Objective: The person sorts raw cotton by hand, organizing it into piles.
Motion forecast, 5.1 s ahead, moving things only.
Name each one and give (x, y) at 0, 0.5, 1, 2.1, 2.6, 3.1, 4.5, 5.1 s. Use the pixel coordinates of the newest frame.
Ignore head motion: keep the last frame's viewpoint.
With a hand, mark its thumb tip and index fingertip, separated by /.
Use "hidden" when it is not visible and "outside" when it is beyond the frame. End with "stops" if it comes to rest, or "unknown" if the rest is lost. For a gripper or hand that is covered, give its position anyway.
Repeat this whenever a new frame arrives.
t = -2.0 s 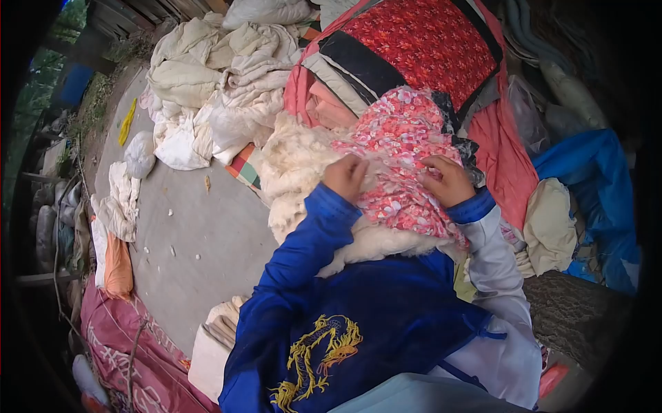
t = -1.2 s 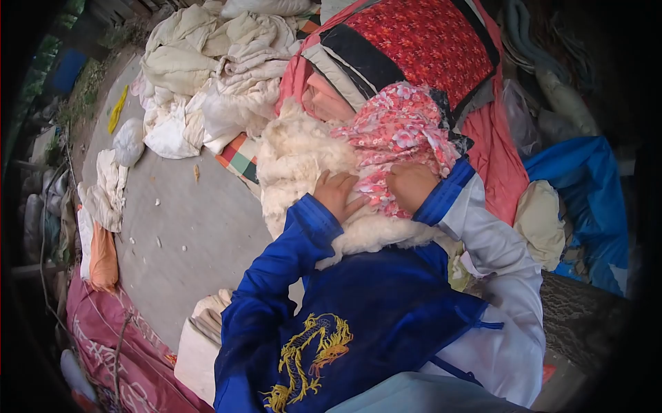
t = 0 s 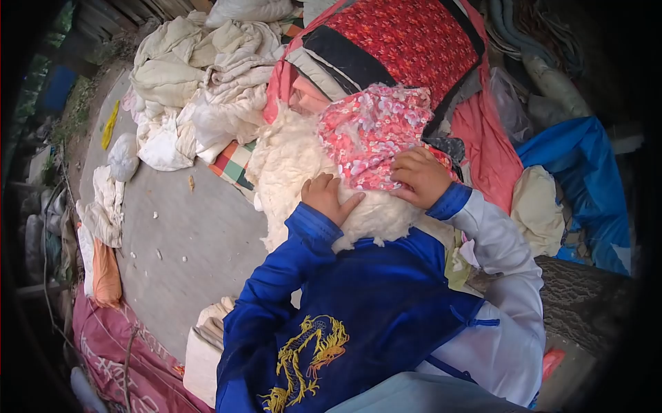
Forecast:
pink floral fabric cover: (379, 136) (407, 127) (396, 122) (521, 104) (394, 158) (371, 150) (494, 188) (532, 187)
fluffy raw cotton batting: (310, 176) (338, 180) (348, 180) (276, 131) (267, 155) (274, 135) (284, 155) (300, 142)
left hand: (359, 196)/(337, 179) (332, 191)/(323, 188) (313, 180)/(299, 151) (202, 148)/(191, 135) (245, 233)/(243, 223) (308, 159)/(305, 137) (336, 164)/(338, 144) (413, 169)/(416, 144)
right hand: (396, 192)/(398, 176) (468, 117)/(475, 121) (446, 167)/(454, 146) unknown

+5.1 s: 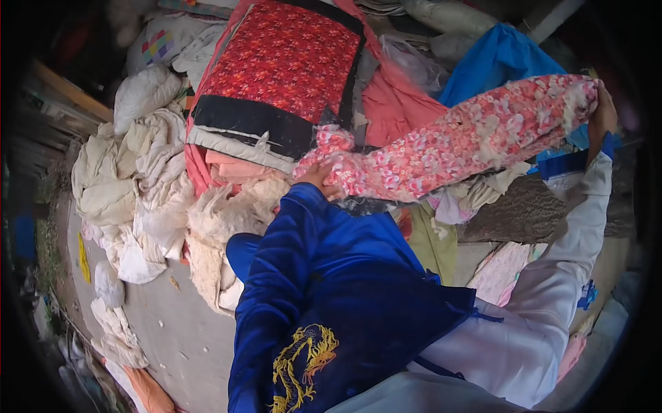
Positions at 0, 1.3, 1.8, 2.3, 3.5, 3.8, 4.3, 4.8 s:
pink floral fabric cover: (455, 145) (431, 208) hidden hidden hidden hidden hidden hidden
fluffy raw cotton batting: (230, 227) (230, 227) (230, 227) (199, 232) (228, 238) (228, 238) (228, 238) (222, 232)
left hand: (334, 189)/(326, 165) (383, 213)/(386, 186) (223, 260)/(213, 259) (222, 215)/(199, 231) (247, 292)/(237, 283) outside (249, 287)/(242, 289) (215, 218)/(208, 218)
right hand: (601, 84)/(595, 79) (459, 231)/(460, 215) (515, 254)/(518, 250) (388, 195)/(391, 187) (261, 217)/(258, 218) (305, 190)/(307, 192) (302, 222)/(304, 221) (301, 225)/(303, 223)

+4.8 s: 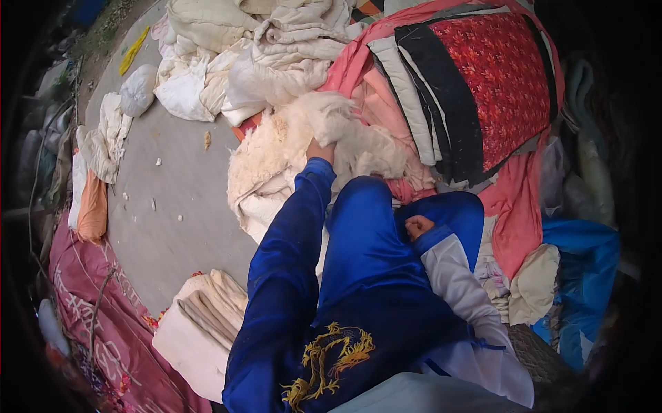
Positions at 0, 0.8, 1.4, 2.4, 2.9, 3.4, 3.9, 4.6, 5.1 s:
fluffy raw cotton batting: (305, 142) (392, 105) (315, 191) (303, 204) (315, 193) (313, 194) (300, 184) (302, 189) (302, 171)
cream lining cloth: (264, 212) (539, 243) (468, 257) (446, 256) (467, 271) (463, 264) (424, 232) (412, 240) (431, 246)
left hand: (334, 139)/(324, 130) (402, 186)/(393, 116) (296, 253)/(269, 239) (333, 195)/(354, 196) (379, 277)/(378, 246) (389, 256)/(390, 240) (273, 178)/(275, 165) (318, 236)/(300, 213) (375, 235)/(377, 233)
right hand: (405, 223)/(405, 222) (504, 253)/(495, 235) (436, 286)/(430, 282) (393, 256)/(392, 238) (391, 286)/(408, 274) (417, 254)/(411, 254) (497, 236)/(491, 233) (443, 273)/(439, 259) (460, 289)/(464, 275)

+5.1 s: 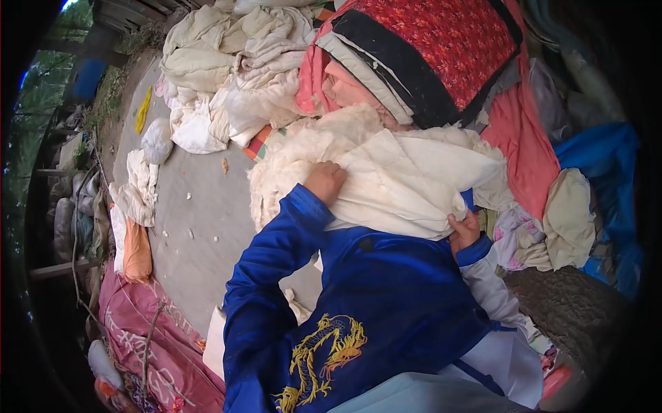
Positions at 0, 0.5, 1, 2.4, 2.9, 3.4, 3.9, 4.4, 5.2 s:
fluffy raw cotton batting: (295, 160) (299, 158) (289, 149) (316, 152) (280, 140) (306, 183) (306, 170) (279, 170) (293, 167)
cream lining cloth: (414, 186) (407, 187) (398, 173) (429, 182) (434, 141) (415, 180) (406, 170) (377, 161) (403, 162)
left hand: (343, 180)/(343, 177) (345, 160)/(333, 132) (275, 105)/(271, 102) (389, 164)/(390, 142) (213, 136)/(222, 134) (271, 208)/(277, 209) (327, 194)/(291, 160) (250, 147)/(240, 142) (245, 202)/(234, 199)
right hand: (449, 216)/(451, 201) (445, 236)/(442, 220) (486, 215)/(491, 193) (447, 165)/(448, 162) (539, 131)/(536, 129) (499, 201)/(506, 190) (396, 205)/(400, 161) (421, 153)/(414, 145) (510, 188)/(511, 173)

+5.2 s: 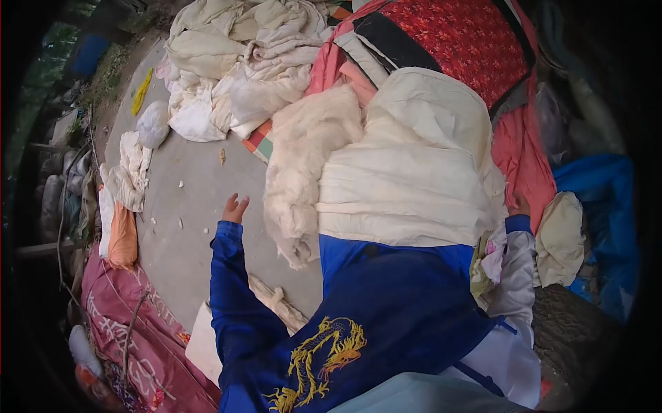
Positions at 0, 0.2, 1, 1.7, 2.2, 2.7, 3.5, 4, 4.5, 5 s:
fluffy raw cotton batting: (300, 165) (301, 157) (276, 187) (319, 169) (316, 161) (293, 175) (288, 173) (289, 167) (282, 183) (291, 154)
cream lining cloth: (409, 170) (404, 168) (383, 148) (481, 178) (455, 183) (412, 182) (393, 185) (398, 183) (430, 142) (562, 200)
left hand: (247, 198)/(235, 194) (325, 178)/(295, 156) (230, 204)/(226, 204) (307, 168)/(291, 151) (339, 170)/(332, 148) (277, 206)/(281, 201) (308, 214)/(300, 201) (327, 210)/(322, 189) (230, 211)/(218, 200) (271, 212)/(260, 203)
right hand: (510, 206)/(513, 192) (421, 186)/(427, 166) (509, 105)/(509, 105) (629, 213)/(628, 211) (468, 164)/(477, 151) (533, 155)/(531, 157) (365, 216)/(363, 191) (383, 203)/(382, 198) (556, 140)/(554, 137) unknown

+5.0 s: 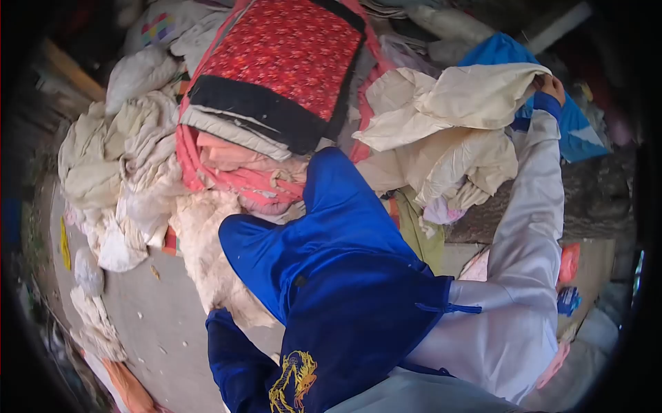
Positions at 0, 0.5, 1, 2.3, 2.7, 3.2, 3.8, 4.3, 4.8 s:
fluffy raw cotton batting: (212, 248) (212, 248) (212, 248) (212, 248) (212, 248) (212, 248) (225, 254) (134, 265) (235, 221)
cream lining cloth: (450, 119) (412, 142) (408, 144) (488, 295) hidden hidden hidden hidden hidden
left hand: (215, 298)/(202, 295) (227, 299)/(217, 295) (248, 315)/(240, 310) (279, 219)/(278, 210) (246, 216)/(244, 221) (249, 307)/(253, 309) (168, 287)/(174, 276) unknown
right hand: (545, 71)/(544, 71) (435, 150)/(444, 133) (381, 156)/(373, 149) (523, 288)/(526, 279) (518, 247)/(517, 244) (384, 152)/(383, 143) (388, 170)/(388, 165) (285, 153)/(281, 146) (261, 203)/(251, 185)

